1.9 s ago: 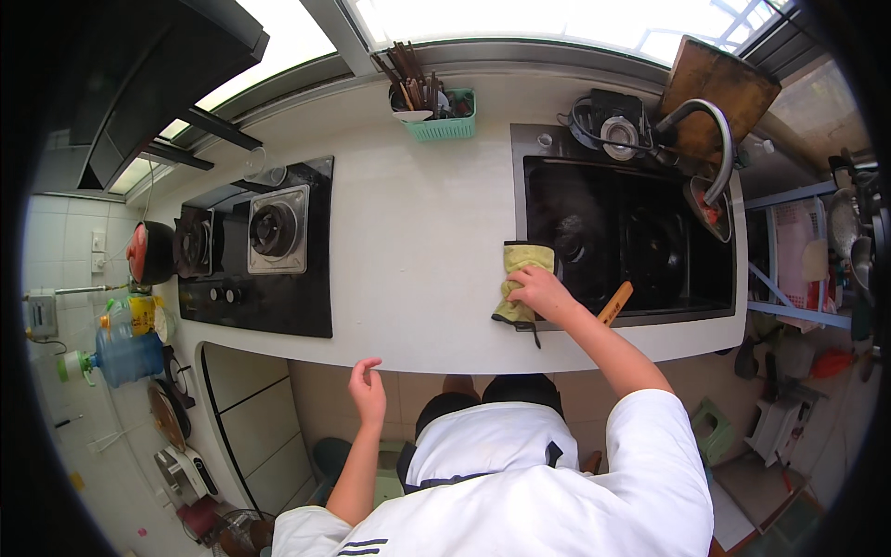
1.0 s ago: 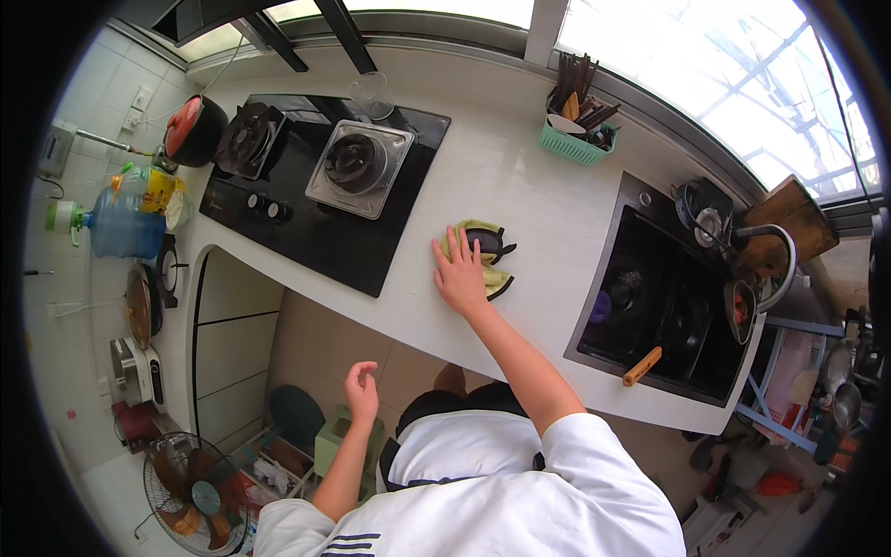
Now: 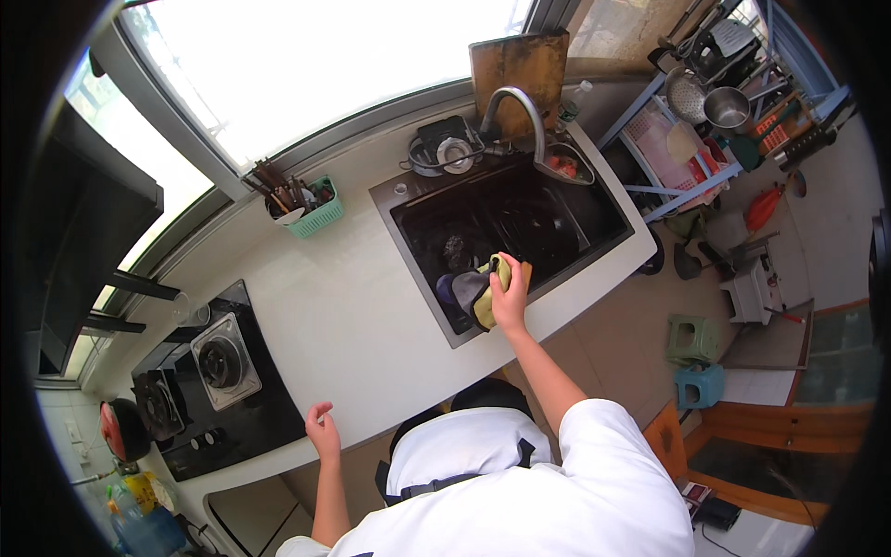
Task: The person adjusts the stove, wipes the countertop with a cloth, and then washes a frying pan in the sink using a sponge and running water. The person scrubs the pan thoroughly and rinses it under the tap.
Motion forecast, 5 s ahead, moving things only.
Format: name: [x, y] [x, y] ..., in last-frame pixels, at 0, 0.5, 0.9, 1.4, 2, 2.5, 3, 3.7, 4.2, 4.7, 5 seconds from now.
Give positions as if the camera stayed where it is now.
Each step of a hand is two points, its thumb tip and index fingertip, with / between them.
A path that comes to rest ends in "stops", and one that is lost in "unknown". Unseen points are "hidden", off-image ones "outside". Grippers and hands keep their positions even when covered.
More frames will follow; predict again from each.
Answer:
yellow-green and gray cloth: [482, 290] [598, 232] [582, 240] stops
clear plastic bottle with green label: [572, 103] [572, 103] [572, 103] [617, 119] [655, 224] [603, 215] [642, 186] [635, 178] [637, 160] [607, 175] [621, 163]
left hand: [324, 414]/[328, 405] [430, 332]/[434, 326] [488, 314]/[485, 302] [514, 309]/[506, 291] [625, 259]/[618, 212] [616, 250]/[584, 233] [482, 319]/[464, 309] [508, 313]/[495, 315] stops
right hand: [495, 275]/[503, 256] [603, 230]/[607, 215] [576, 126]/[591, 110] [625, 115]/[632, 116] [686, 202]/[681, 203] [604, 220]/[601, 208] [618, 188]/[632, 171] [624, 178]/[639, 166] [621, 165]/[635, 151] [593, 177]/[612, 163] [608, 172]/[620, 147]

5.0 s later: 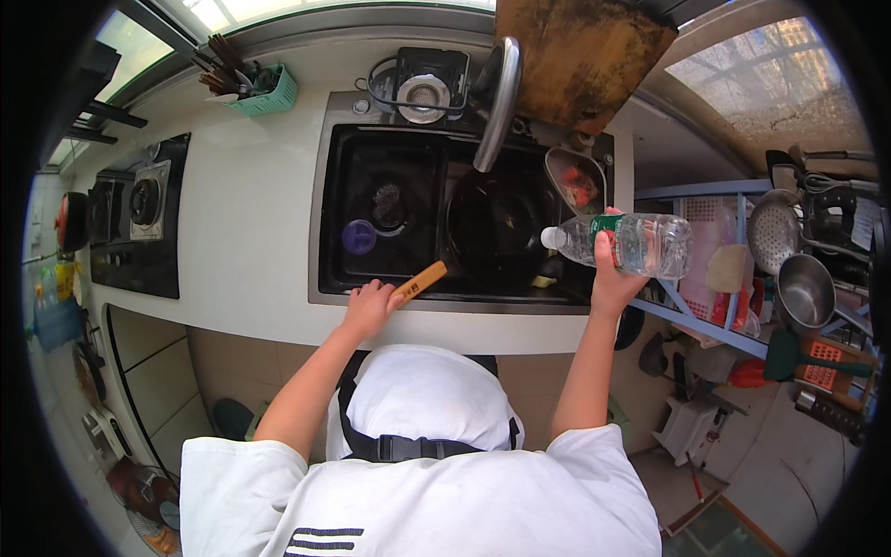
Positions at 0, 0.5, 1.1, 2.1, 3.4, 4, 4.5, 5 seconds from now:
clear plastic bottle with green label: [621, 242] [604, 248] [641, 233] [683, 228] [598, 229] [613, 220] [638, 191] [646, 260]
left hand: [400, 297]/[392, 293] [400, 298]/[392, 293] [400, 298]/[392, 293] [398, 295]/[390, 291] [394, 315]/[388, 288] stops
right hand: [598, 238]/[643, 219] [577, 232]/[613, 222] [624, 217]/[646, 218] [654, 212]/[684, 209] [570, 217]/[600, 211] [582, 207]/[607, 204] [610, 176]/[631, 180] [626, 233]/[659, 234]

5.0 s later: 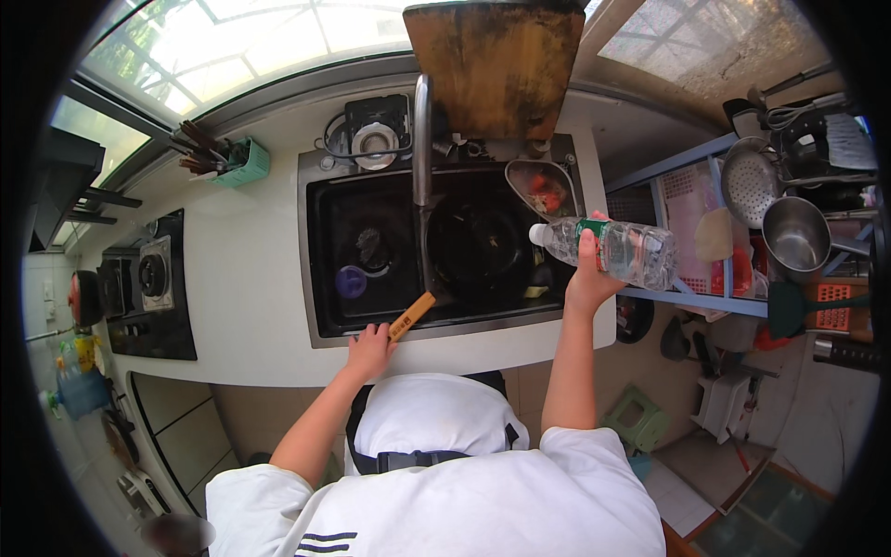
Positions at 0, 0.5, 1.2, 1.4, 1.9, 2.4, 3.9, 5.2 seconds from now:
clear plastic bottle with green label: [608, 249] [598, 234] [347, 261] [267, 166] [265, 144] stops
steel wool scrubber: [368, 241] [368, 241] [368, 241] [368, 241] [368, 241] [368, 241] [399, 243] hidden
left hand: [394, 347]/[385, 326] [395, 348]/[385, 324] [375, 275]/[342, 236] [291, 168]/[262, 153] [287, 147]/[249, 140] [344, 235]/[323, 206] [393, 259]/[391, 243] [434, 314]/[418, 305]
right hand: [581, 228]/[617, 220] [584, 217]/[610, 213] [459, 297]/[423, 308] [481, 308]/[463, 312] [484, 196]/[480, 174] [473, 162]/[460, 154] [453, 286]/[462, 267] [487, 253]/[489, 249]

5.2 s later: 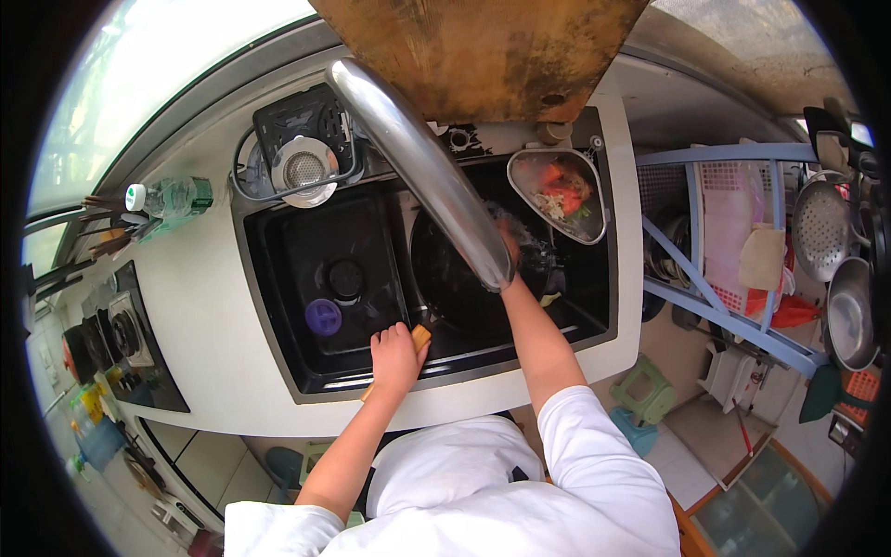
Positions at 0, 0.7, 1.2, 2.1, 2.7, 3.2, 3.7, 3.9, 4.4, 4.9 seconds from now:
steel wool scrubber: hidden [447, 254] [443, 252] [477, 297] hidden hidden [515, 288] [515, 283] [486, 309] [469, 299]
left hand: [425, 345]/[404, 337] [422, 346]/[401, 340] [420, 346]/[399, 339] [419, 351]/[401, 342] [434, 217]/[437, 190] [420, 349]/[391, 309] stops
right hand: [483, 247]/[484, 241] [447, 279]/[447, 256] [450, 270]/[449, 249] [475, 299]/[475, 298] [467, 312]/[465, 310] [518, 253]/[520, 234] [507, 301]/[506, 299] [505, 305]/[505, 305] [481, 306]/[481, 299] [428, 284]/[429, 276]

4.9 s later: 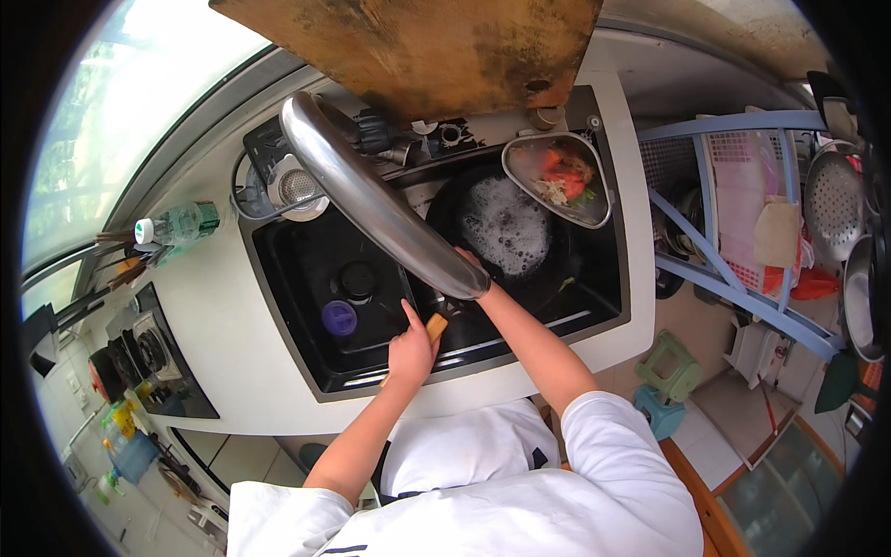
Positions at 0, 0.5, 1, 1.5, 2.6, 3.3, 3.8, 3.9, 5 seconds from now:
steel wool scrubber: [481, 288] [460, 278] [436, 268] [455, 294] [485, 307] [490, 299] [493, 294] hidden hidden
right hand: [440, 277]/[441, 269] [428, 282]/[436, 274] [429, 278]/[438, 271] [453, 305]/[459, 295] [479, 319]/[483, 310] [453, 287]/[452, 285] [503, 295]/[501, 295] [554, 264]/[554, 262] [539, 218]/[541, 212]

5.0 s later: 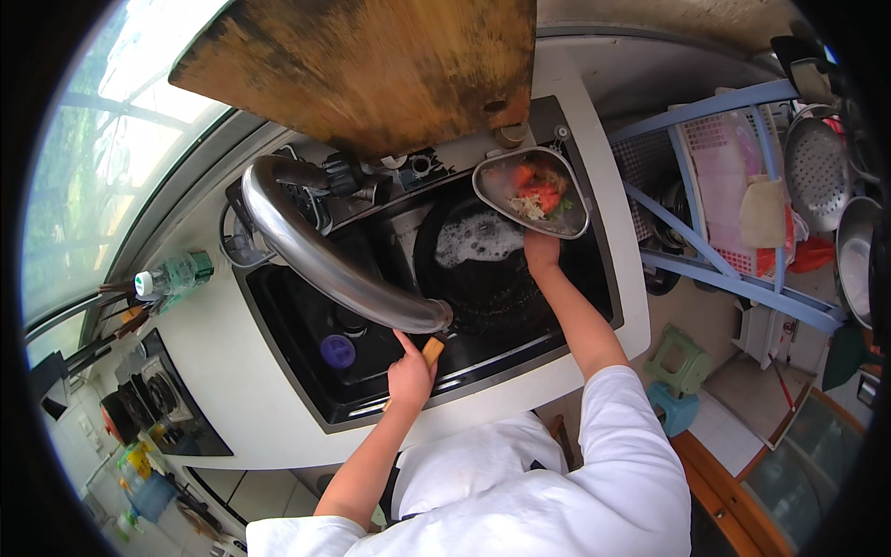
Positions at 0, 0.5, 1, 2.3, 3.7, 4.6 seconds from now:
steel wool scrubber: hidden [464, 227] [433, 293] [495, 308] [483, 273] [447, 276]
right hand: [526, 233]/[528, 227] [458, 202]/[469, 195] [448, 298]/[439, 290] [502, 312]/[501, 310] [479, 287]/[480, 276] [456, 280]/[455, 273]

